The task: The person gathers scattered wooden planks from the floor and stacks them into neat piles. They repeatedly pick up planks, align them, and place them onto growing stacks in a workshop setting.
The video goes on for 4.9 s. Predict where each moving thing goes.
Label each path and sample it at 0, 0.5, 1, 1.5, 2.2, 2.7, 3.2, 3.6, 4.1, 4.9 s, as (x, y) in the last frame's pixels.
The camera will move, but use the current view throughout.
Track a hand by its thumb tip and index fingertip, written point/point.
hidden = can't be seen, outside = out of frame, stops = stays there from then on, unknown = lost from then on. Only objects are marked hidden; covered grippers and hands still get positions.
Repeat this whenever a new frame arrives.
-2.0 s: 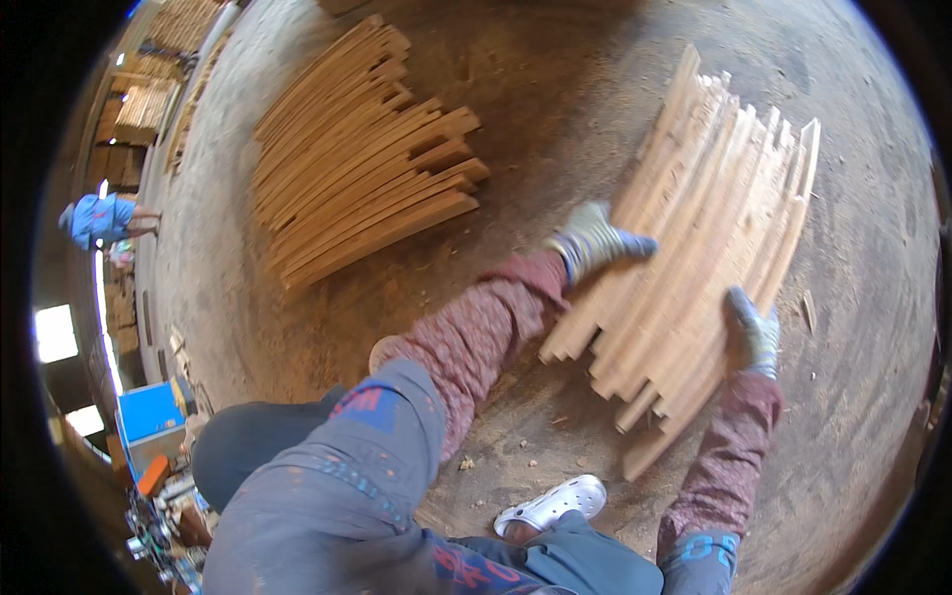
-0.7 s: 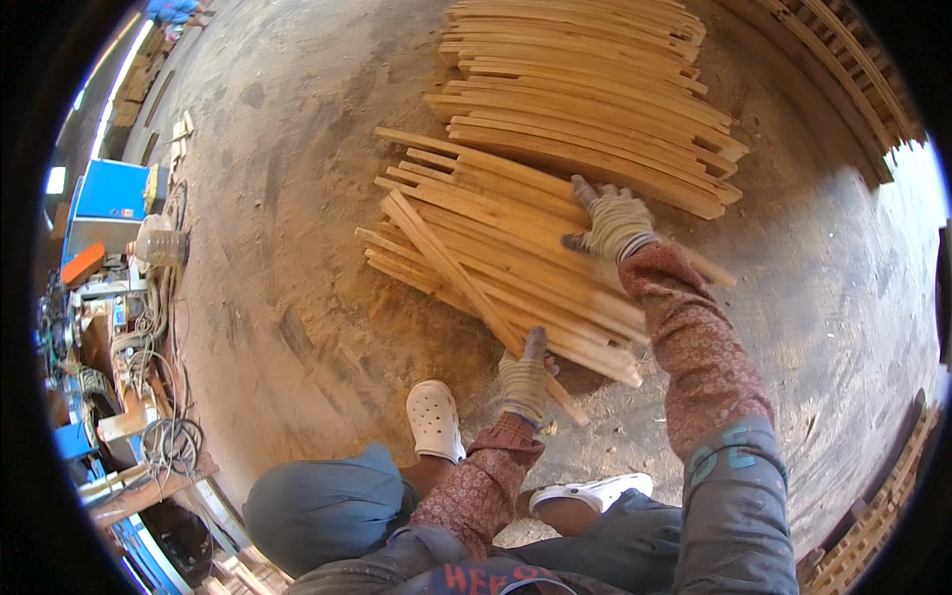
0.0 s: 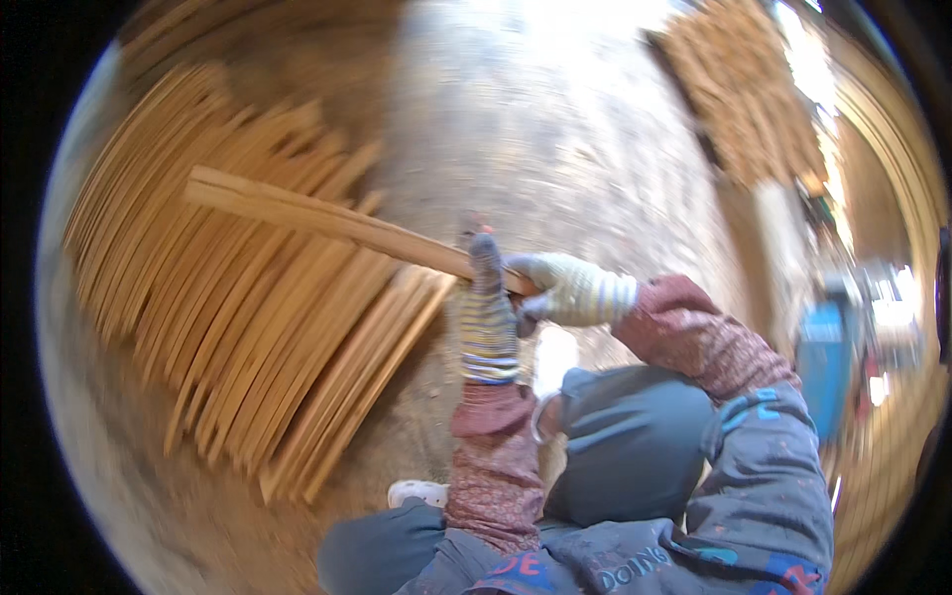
curved wooden plank: (354, 228) (710, 345) (695, 468) (688, 487) (690, 307) (682, 305) (565, 286) (485, 298) (521, 249) (471, 384)
wide wooden plank: hidden (710, 440) (710, 440) (710, 440) (694, 368) (672, 344) (440, 408) (350, 434) (335, 402) (319, 406)
curved wooden plank with dark edge: hidden (675, 496) (675, 496) (666, 493) (683, 301) (678, 282) (599, 270) (520, 285) (569, 237) (491, 387)
left hand: (476, 242)/(483, 235) (497, 241)/(498, 238) (625, 329)/(615, 323) (654, 383)/(647, 374) (650, 377)/(642, 366) (666, 396)/(649, 379) (394, 420)/(392, 404) (310, 448)/(305, 431) (289, 427)/(302, 411) (308, 429)/(322, 431)
right hand: (510, 312)/(487, 272) (695, 393)/(695, 393) (675, 482)/(675, 486) (668, 475)/(659, 487) (676, 363)/(690, 349) (676, 369)/(672, 349) (591, 369)/(582, 348) (495, 409)/(489, 381) (533, 381)/(525, 350) (589, 466)/(566, 421)

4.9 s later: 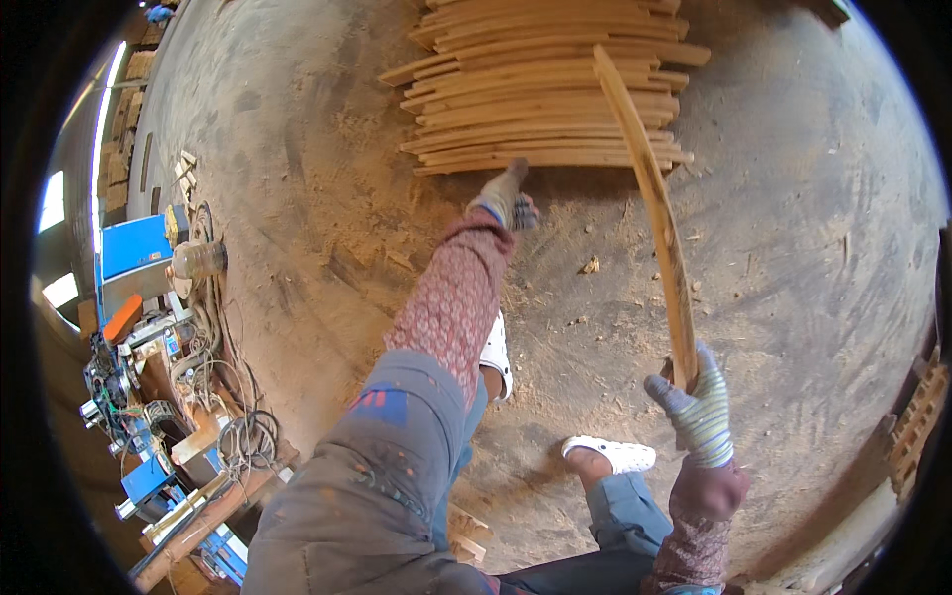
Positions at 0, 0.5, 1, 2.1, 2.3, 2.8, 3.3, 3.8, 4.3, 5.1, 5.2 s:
curved wooden plank: (662, 226) (502, 25) (148, 95) hidden hidden hidden hidden hidden hidden hidden hidden
curved wooden plank with dark edge: (669, 245) outside (131, 97) hidden hidden hidden hidden hidden hidden hidden hidden
left hand: (521, 157)/(523, 178) (256, 432)/(269, 428) (135, 383)/(146, 384) (109, 206)/(113, 209) (104, 127)/(106, 129) unknown
right hand: (646, 382)/(673, 341) outside (110, 128)/(120, 120) (166, 17)/(183, 4) (148, 38)/(162, 27) unknown

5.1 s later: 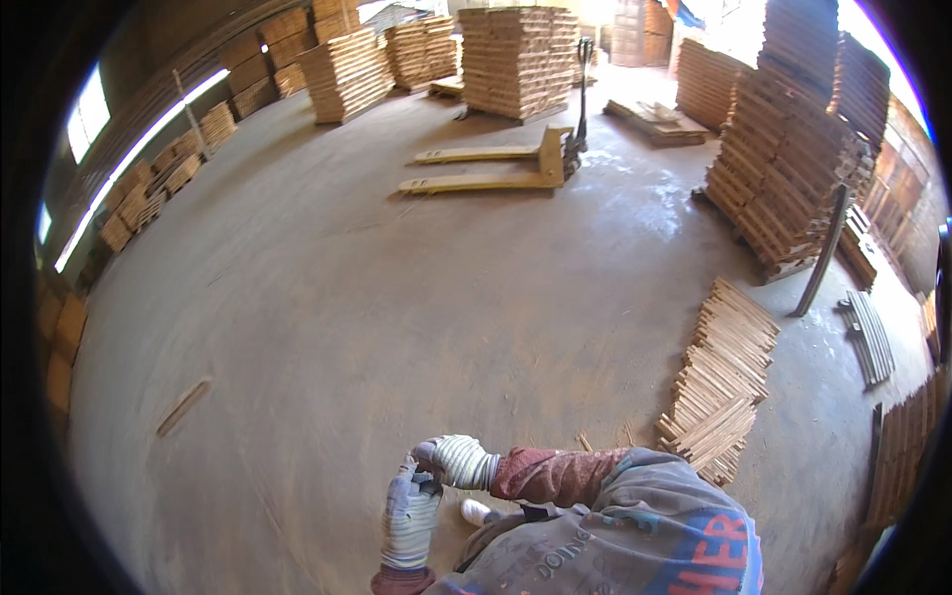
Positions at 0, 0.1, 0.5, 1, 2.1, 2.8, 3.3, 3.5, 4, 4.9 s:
left hand: (417, 480)/(425, 463) (373, 414)/(395, 398) (324, 267)/(339, 270) (263, 183)/(274, 177) (286, 110)/(292, 111) (310, 99)/(312, 101) (319, 85)/(320, 86) (328, 79)/(328, 80) (356, 60)/(356, 61) (415, 40)/(415, 42)
right hand: (428, 470)/(418, 458) (403, 410)/(395, 398) (338, 250)/(343, 256) (276, 183)/(278, 187) (322, 89)/(323, 89) (320, 88)/(324, 85) (319, 81)/(318, 84) (328, 75)/(327, 78) (355, 57)/(352, 59) (406, 52)/(410, 55)

